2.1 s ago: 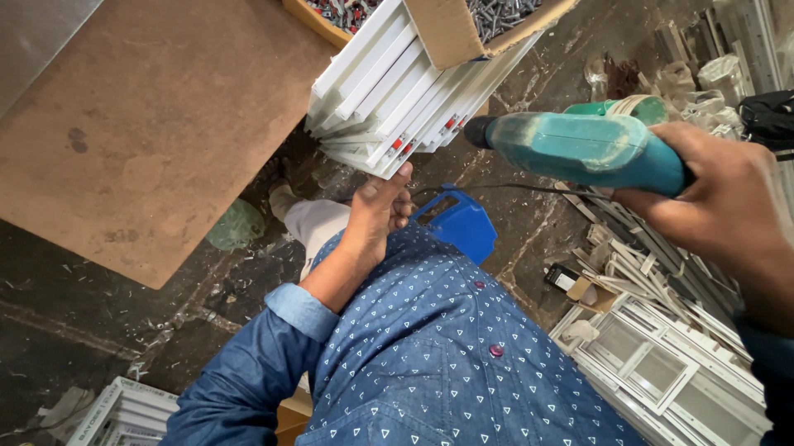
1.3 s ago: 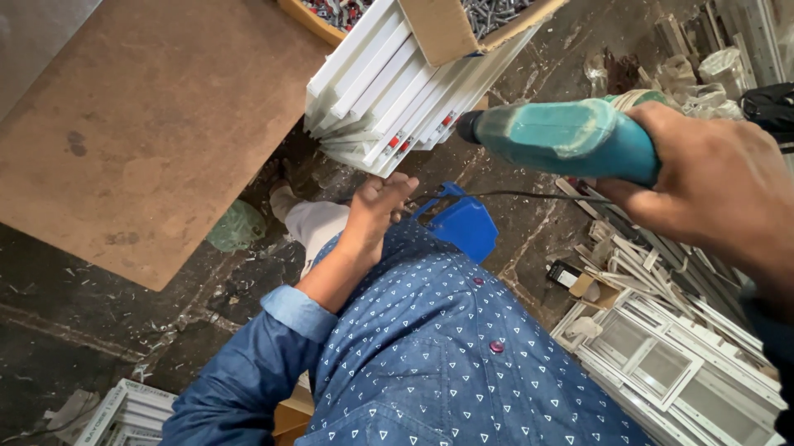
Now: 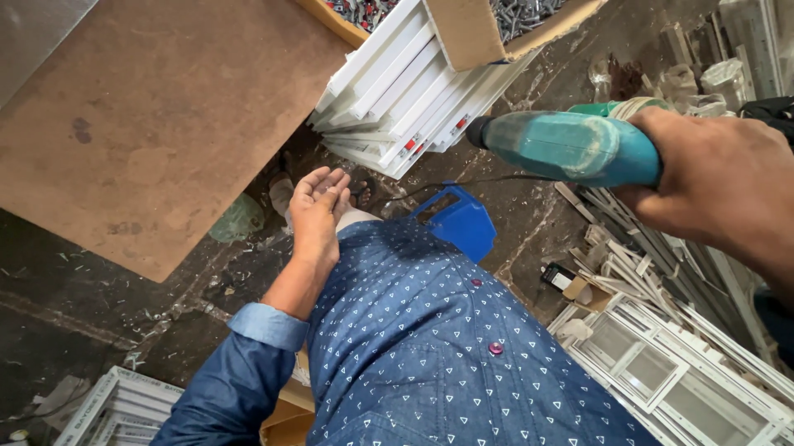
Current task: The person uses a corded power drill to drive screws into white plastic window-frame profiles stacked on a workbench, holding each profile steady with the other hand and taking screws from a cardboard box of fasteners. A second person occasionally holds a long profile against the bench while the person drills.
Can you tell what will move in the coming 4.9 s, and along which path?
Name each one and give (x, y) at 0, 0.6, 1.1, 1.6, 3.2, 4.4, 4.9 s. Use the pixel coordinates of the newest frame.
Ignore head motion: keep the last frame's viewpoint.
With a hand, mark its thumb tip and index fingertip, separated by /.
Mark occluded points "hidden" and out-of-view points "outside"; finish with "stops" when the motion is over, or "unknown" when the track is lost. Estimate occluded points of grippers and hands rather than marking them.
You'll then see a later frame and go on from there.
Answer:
teal corded power drill: (571, 147) (550, 142) (615, 154) (528, 216) (420, 152) (477, 160) (512, 187)
small metal screw: hidden hidden hidden (373, 192) hidden hidden (393, 104)
left hand: (333, 185)/(328, 168) (331, 179)/(332, 168) (345, 182)/(347, 166) (367, 183)/(395, 164) outside outside (380, 84)/(387, 95)
right hand: (620, 193)/(639, 146) (607, 171)/(608, 118) (643, 203)/(645, 152) (531, 258)/(542, 230) (422, 185)/(442, 169) (476, 198)/(490, 175) (512, 228)/(527, 196)

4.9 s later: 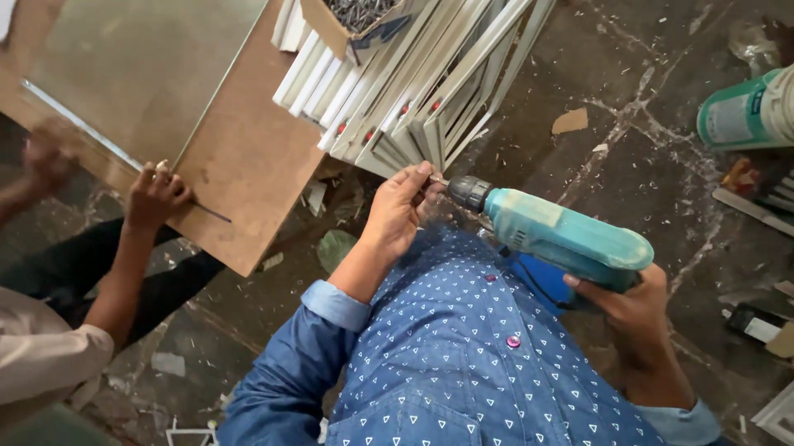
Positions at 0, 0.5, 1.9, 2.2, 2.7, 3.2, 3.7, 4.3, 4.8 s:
teal corded power drill: (564, 238) (564, 246) (550, 94) (550, 98) (537, 89) (531, 86) (525, 92) (481, 82) (479, 89)
left hand: (421, 167)/(430, 173) (425, 175)/(435, 185) (388, 188)/(388, 193) (388, 188)/(387, 195) (389, 188)/(387, 193) (395, 195)/(393, 195) (390, 200)/(391, 198) (364, 190)/(365, 188) (348, 189)/(353, 189)
right hand: (569, 281)/(584, 246) (570, 290)/(585, 257) (574, 142)/(603, 92) (569, 147)/(602, 100) (556, 138)/(595, 86) (570, 129)/(590, 87) (569, 131)/(590, 89) (530, 113)/(526, 79) (544, 108)/(526, 66)

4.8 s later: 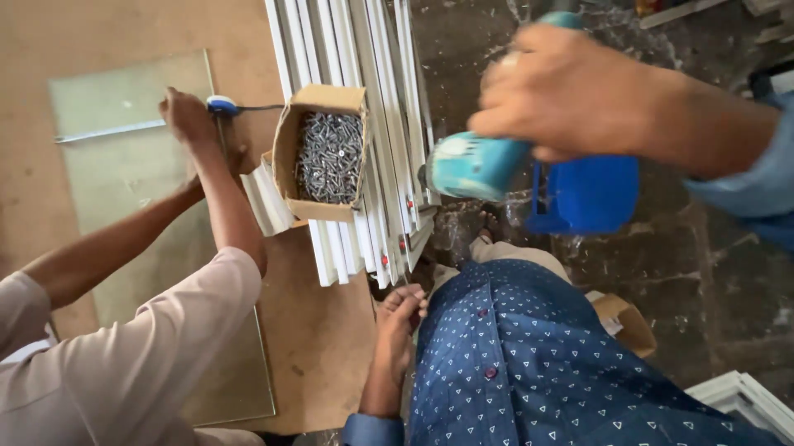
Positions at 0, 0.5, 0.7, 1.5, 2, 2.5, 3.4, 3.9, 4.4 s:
teal corded power drill: (481, 164) (612, 133) (627, 138) (592, 130) (607, 133) (634, 137) (642, 120) outside outside
white plastic window frame: (412, 99) (412, 99) (412, 99) (412, 99) (412, 99) (412, 99) (412, 99) (423, 62) (433, 65)
small metal screw: hidden hidden hidden hidden hidden (440, 159) (521, 95) outside outside
left hand: (417, 293)/(419, 288) (481, 205)/(482, 200) (497, 157)/(491, 148) (446, 123)/(448, 124) (435, 133)/(437, 136) (433, 149)/(438, 152) (511, 90)/(515, 102) (443, 110)/(443, 119) (460, 135)/(465, 142)
right hand: (541, 137)/(504, 125) (630, 168)/(637, 132) (645, 170)/(651, 141) (634, 157)/(621, 129) (647, 163)/(633, 127) (671, 177)/(641, 116) (655, 164)/(654, 103) (687, 21)/outside outside

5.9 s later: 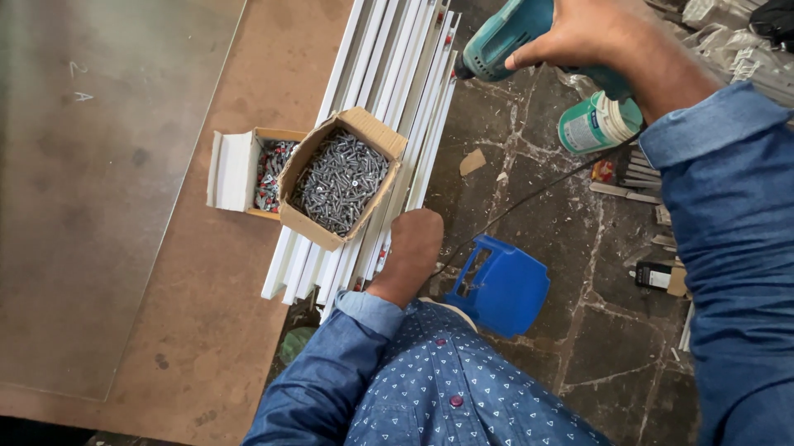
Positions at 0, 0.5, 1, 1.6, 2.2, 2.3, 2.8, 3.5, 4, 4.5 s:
teal corded power drill: (515, 35) (513, 32) (509, 33) (506, 33) (500, 32) (492, 31) (483, 26) (481, 31) stops
left hand: (430, 231)/(433, 237) (427, 230)/(432, 235) (428, 231)/(431, 235) (426, 230)/(430, 235) (429, 233)/(432, 237) (426, 236)/(429, 242) (418, 253)/(419, 255) (414, 250)/(413, 255) stops
right hand: (515, 66)/(540, 28) (513, 65)/(537, 15) (509, 67)/(536, 19) (509, 65)/(538, 27) (502, 59)/(527, 52) (495, 55)/(515, 49) (482, 53)/(509, 42) (481, 62)/(508, 42) (480, 64)/(510, 46) (484, 65)/(515, 51)

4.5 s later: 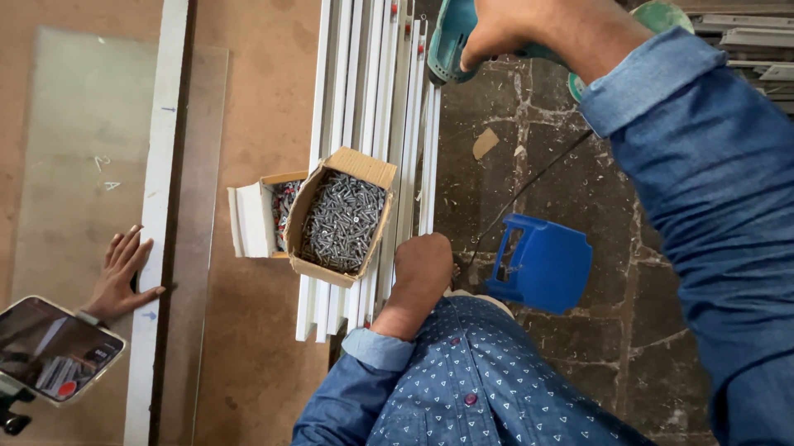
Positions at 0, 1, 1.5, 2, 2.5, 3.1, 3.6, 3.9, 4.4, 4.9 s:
teal corded power drill: (458, 33) (453, 34) (444, 43) (461, 40) (583, 98) (556, 239) (552, 244) (553, 249) (563, 253) (567, 246)
small metal screw: hidden hidden hidden hidden hidden (449, 226) (448, 243) (456, 245) (461, 243) (472, 248)
left hand: (440, 259)/(439, 261) (442, 260)/(440, 260) (425, 237)/(424, 240) (412, 225)/(412, 229) (426, 226)/(420, 228) (439, 227)/(433, 215) (441, 252)/(439, 242) (449, 252)/(446, 243) (452, 246)/(456, 245) (462, 245)/(465, 251)
right hand: (467, 64)/(496, 41) (474, 73)/(488, 36) (470, 75)/(461, 30) (489, 65)/(450, 14) (591, 136)/(591, 98) (573, 267)/(572, 226) (568, 273)/(564, 230) (571, 278)/(566, 235) (580, 281)/(574, 239) (587, 274)/(579, 232)

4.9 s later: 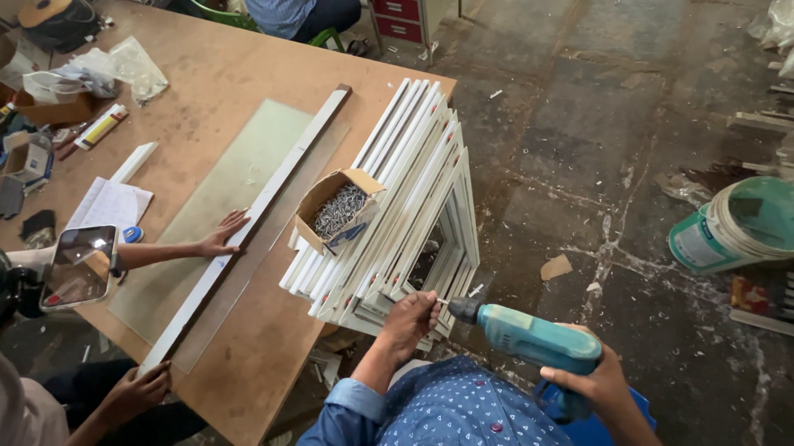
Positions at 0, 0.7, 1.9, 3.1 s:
teal corded power drill: (536, 339) (566, 288) (481, 118) (488, 120)
small metal screw: (439, 300) (470, 228) hidden hidden
left hand: (431, 293)/(433, 300) (412, 291)/(406, 272) (425, 305)/(425, 276) (426, 302)/(428, 277)
right hand: (548, 374)/(555, 333) (560, 318)/(588, 285) (480, 139)/(499, 100) (487, 139)/(507, 107)

